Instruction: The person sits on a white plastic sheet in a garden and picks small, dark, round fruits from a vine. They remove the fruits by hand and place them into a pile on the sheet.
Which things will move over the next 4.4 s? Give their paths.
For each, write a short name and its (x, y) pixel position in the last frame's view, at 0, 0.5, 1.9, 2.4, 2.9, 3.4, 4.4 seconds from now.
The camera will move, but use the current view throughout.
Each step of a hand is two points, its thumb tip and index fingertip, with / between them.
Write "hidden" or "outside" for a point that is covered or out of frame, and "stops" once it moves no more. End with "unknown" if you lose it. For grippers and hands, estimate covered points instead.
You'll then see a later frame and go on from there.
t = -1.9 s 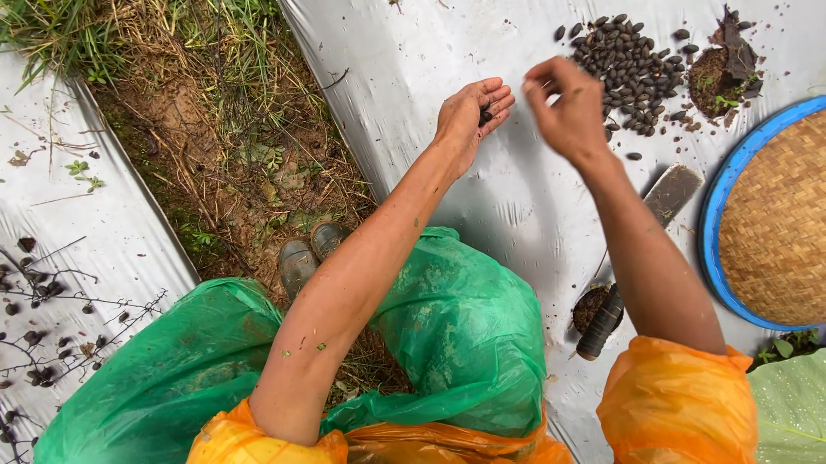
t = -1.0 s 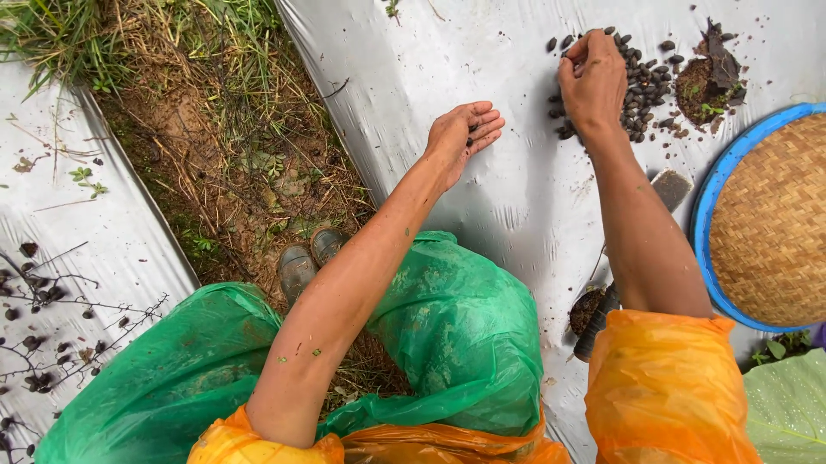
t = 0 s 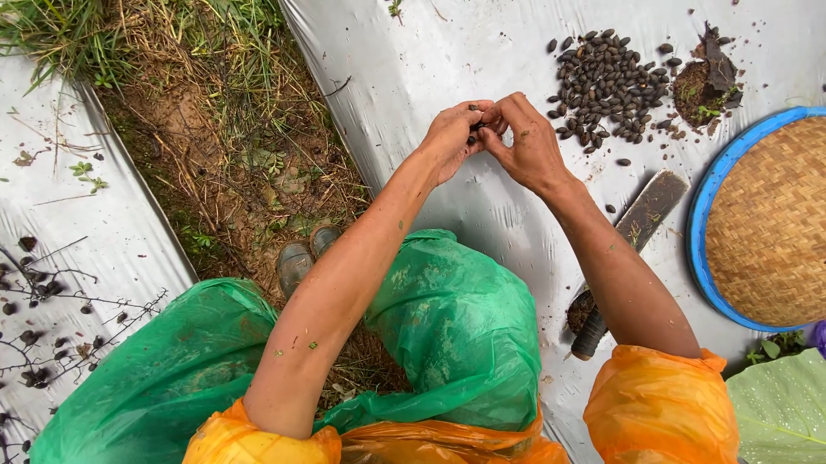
handful of small dark fruits: (474, 134) (454, 136) (467, 135) (443, 141) (415, 149) (383, 158) (398, 154)
left hand: (475, 114)/(490, 106) (464, 117)/(474, 110) (473, 115)/(491, 113) (443, 143)/(455, 146) (401, 124)/(415, 116) (388, 140)/(399, 133) (394, 139)/(411, 131)
right hand: (484, 130)/(486, 121) (576, 48)/(581, 47) (490, 119)/(487, 108) (600, 44)/(600, 31) (441, 154)/(438, 135) (394, 177)/(394, 156) (402, 167)/(403, 152)

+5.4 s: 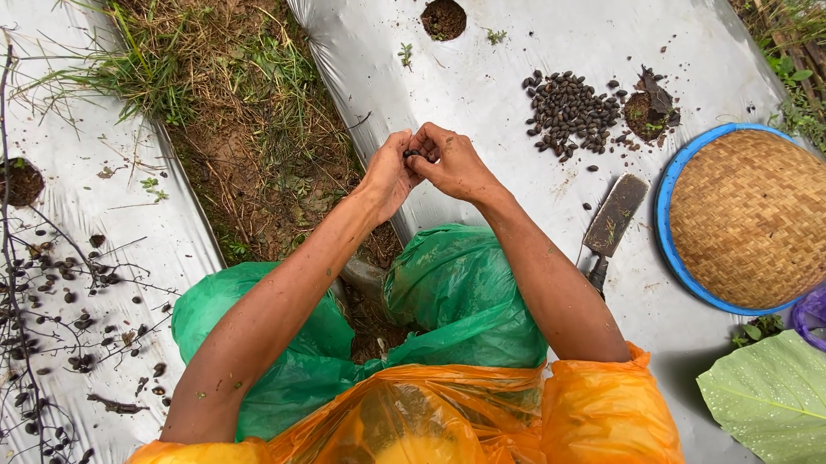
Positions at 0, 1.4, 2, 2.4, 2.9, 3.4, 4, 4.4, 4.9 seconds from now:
left hand: (411, 129)/(435, 136) (409, 138)/(418, 128) (428, 156)/(425, 129) (424, 151)/(419, 136) (420, 148)/(416, 138) (417, 153)/(416, 140) (416, 155)/(416, 147) (405, 162)/(408, 155) (402, 162)/(404, 155)
right hand: (411, 160)/(412, 153) (419, 151)/(423, 145) (426, 142)/(430, 140) (421, 140)/(427, 140) (421, 138)/(423, 137) (438, 134)/(437, 124) (556, 81)/(556, 74) (573, 85)/(566, 82) (547, 78)/(553, 76)

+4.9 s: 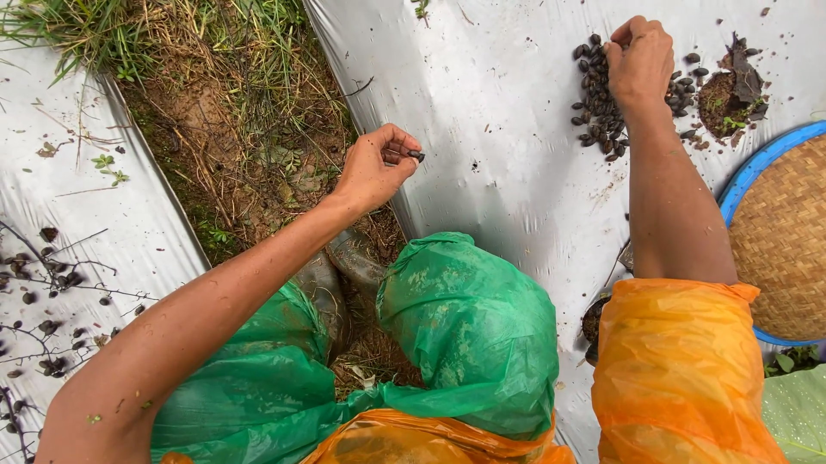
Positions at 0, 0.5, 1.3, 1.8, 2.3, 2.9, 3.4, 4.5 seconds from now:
handful of small dark fruits: (414, 155) (418, 156) (453, 159) (426, 161) (464, 168) hidden hidden hidden
left hand: (413, 162)/(417, 153) (417, 162)/(419, 154) (455, 170)/(458, 157) (432, 171)/(431, 162) (463, 170)/(463, 175) (456, 186)/(455, 189) (448, 191)/(448, 192) (434, 198)/(440, 194)
right hand: (608, 43)/(617, 41) (618, 50)/(612, 35) (495, 142)/(502, 131) (612, 37)/(621, 38) (471, 172)/(467, 153) (622, 103)/(623, 99) (638, 85)/(638, 78) (682, 63)/(664, 54)

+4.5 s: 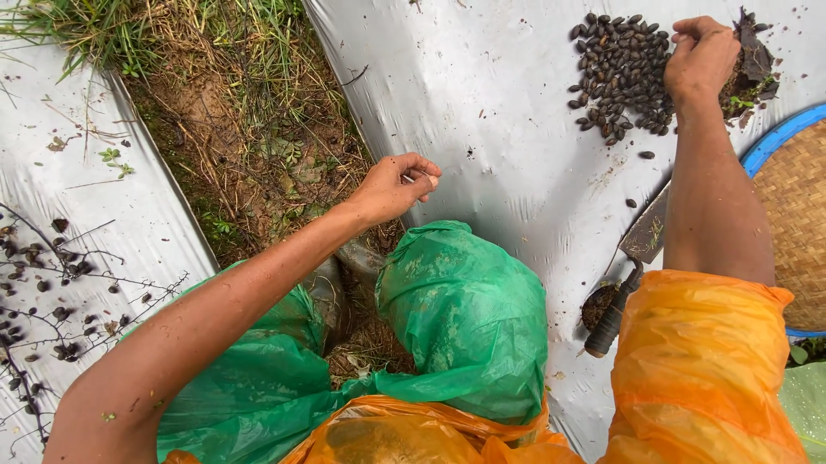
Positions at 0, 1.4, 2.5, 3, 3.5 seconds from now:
thin branch with dark fruits: (30, 268) (30, 268) (53, 252) hidden hidden
left hand: (433, 182)/(439, 178) outside (2, 325)/outside unknown
right hand: (693, 39)/(674, 30) (175, 227)/(179, 220) (195, 193)/(193, 191) (95, 237)/(82, 243) (19, 246)/(29, 215)

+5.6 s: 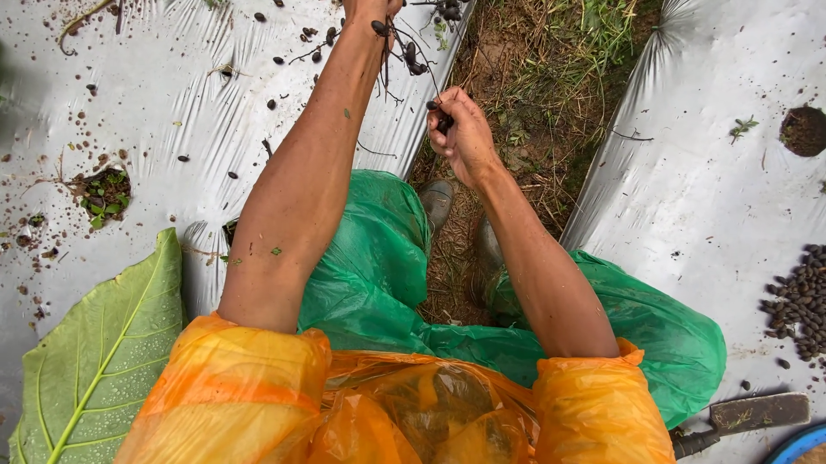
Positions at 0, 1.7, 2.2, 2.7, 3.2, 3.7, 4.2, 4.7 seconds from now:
thin branch with dark fruits: hidden (334, 15) (312, 44) stops
handful of small dark fruits: (441, 120) (486, 135) (654, 183) (756, 213) (725, 208) (695, 195) (684, 203) (678, 203)
right hand: (441, 100)/(436, 105) (479, 113)/(474, 124) (646, 158)/(649, 165) (786, 193)/(773, 193) outside/(789, 187) (753, 212)/(759, 200) (717, 215)/(724, 211) (713, 215)/(723, 212)

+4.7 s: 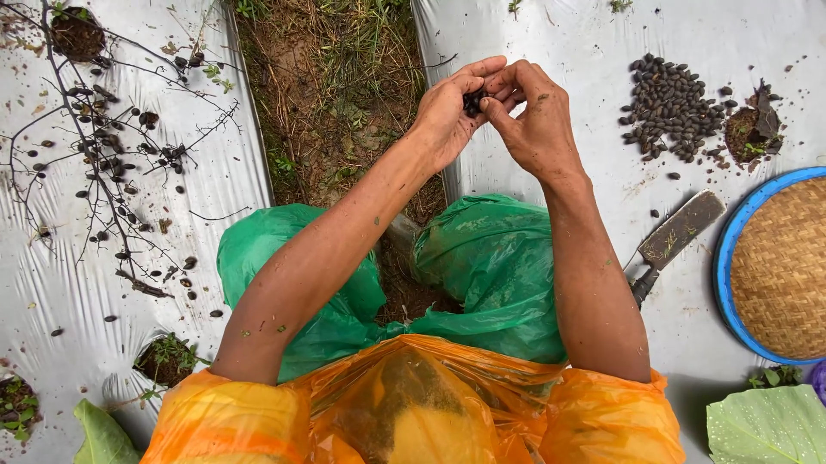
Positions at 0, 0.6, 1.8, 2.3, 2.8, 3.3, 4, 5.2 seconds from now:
handful of small dark fruits: (474, 103) (481, 106) hidden (505, 130) (498, 135) (499, 136) (561, 143) (546, 118)
left hand: (480, 87)/(503, 62) (483, 92)/(507, 72) (508, 110)/(522, 111) (508, 116)/(522, 111) (499, 122)/(515, 114) (499, 124)/(514, 117) (570, 130)/(583, 128) (549, 117)/(557, 121)
right hand: (488, 102)/(491, 95) (502, 91)/(502, 94) (671, 62)/(661, 56) (649, 63)/(647, 60) (661, 59)/(646, 49) (644, 70)/(648, 66) (569, 143)/(581, 133) (668, 81)/(663, 72)

